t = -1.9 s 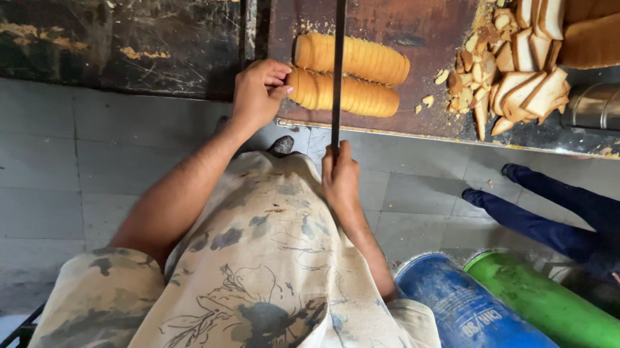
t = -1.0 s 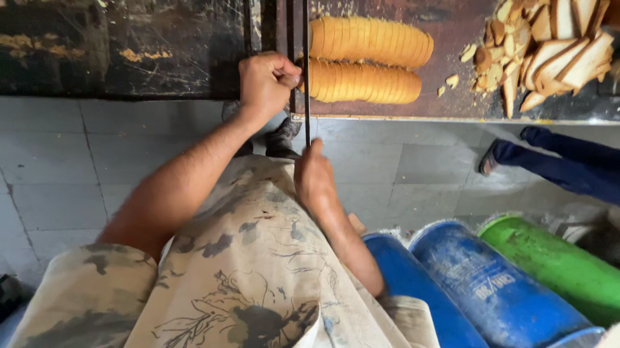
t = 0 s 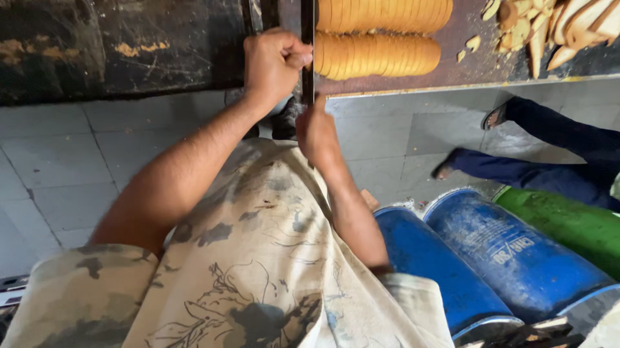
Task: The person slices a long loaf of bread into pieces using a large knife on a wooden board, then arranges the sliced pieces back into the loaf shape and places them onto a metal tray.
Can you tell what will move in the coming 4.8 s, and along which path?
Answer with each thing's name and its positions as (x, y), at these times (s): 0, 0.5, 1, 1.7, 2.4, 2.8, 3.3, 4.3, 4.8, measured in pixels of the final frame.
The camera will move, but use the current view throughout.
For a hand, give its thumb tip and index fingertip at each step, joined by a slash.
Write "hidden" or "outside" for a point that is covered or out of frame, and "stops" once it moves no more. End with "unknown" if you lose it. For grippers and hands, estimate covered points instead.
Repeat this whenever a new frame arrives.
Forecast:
long knife: (309, 41) (383, 38) outside outside stops
sliced golden cylindrical loaf: (377, 56) (377, 56) (377, 56) (358, 43) (242, 49) (93, 51) (52, 39) (66, 42) (63, 32)
left hand: (306, 54)/(304, 52) (374, 57)/(393, 41) (361, 36)/(369, 3) (330, 58)/(304, 3) (195, 65)/(196, 11) (46, 80)/(5, 23) (10, 67)/outside (22, 68)/outside (43, 51)/outside
right hand: (305, 124)/(315, 113) (351, 117)/(355, 112) (464, 74)/(487, 54) (404, 62)/(433, 33) (288, 77)/(286, 19) (132, 67)/(97, 12) (92, 44)/outside (86, 44)/outside (105, 45)/outside

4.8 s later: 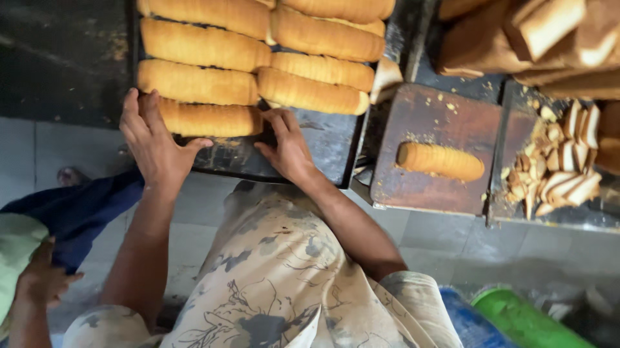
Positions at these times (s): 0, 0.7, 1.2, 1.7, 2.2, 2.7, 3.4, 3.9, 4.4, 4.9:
sliced golden cylindrical loaf: (206, 118) (220, 112) stops
sliced golden cylindrical loaf: (441, 161) (460, 152) (416, 142) (341, 129) (337, 124) (337, 123) (341, 119) (356, 130) stops
left hand: (214, 140)/(159, 93) (431, 172)/(445, 131) (392, 159)/(396, 126) (309, 143)/(312, 109) (293, 131)/(304, 110) (306, 136)/(309, 108) (308, 141)/(305, 101) (303, 143)/(304, 102) (334, 153)/(333, 115) (448, 228)/(468, 204)
right hand: (260, 146)/(265, 113) (467, 178)/(495, 146) (429, 161)/(444, 131) (361, 146)/(377, 114) (365, 140)/(377, 119) (356, 139)/(372, 117) (332, 153)/(335, 143) (324, 158)/(326, 147) (335, 162)/(335, 150) (514, 256)/(481, 209)

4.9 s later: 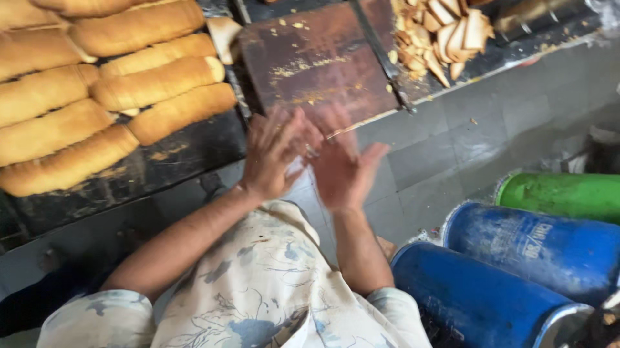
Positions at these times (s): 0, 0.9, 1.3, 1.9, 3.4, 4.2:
long knife: (376, 46) (360, 38) (305, 117) (319, 107) (319, 99) (370, 66)
left hand: (304, 156)/(298, 121) (267, 154)/(270, 148) (237, 130)/(241, 125) (252, 129)/(256, 125) (283, 127)/(286, 122) (295, 135)/(299, 132)
right hand: (370, 150)/(316, 119) (378, 83)/(389, 65) (338, 158)/(332, 148) (347, 150)/(342, 137) (356, 148)/(353, 133) (376, 117)/(388, 95)

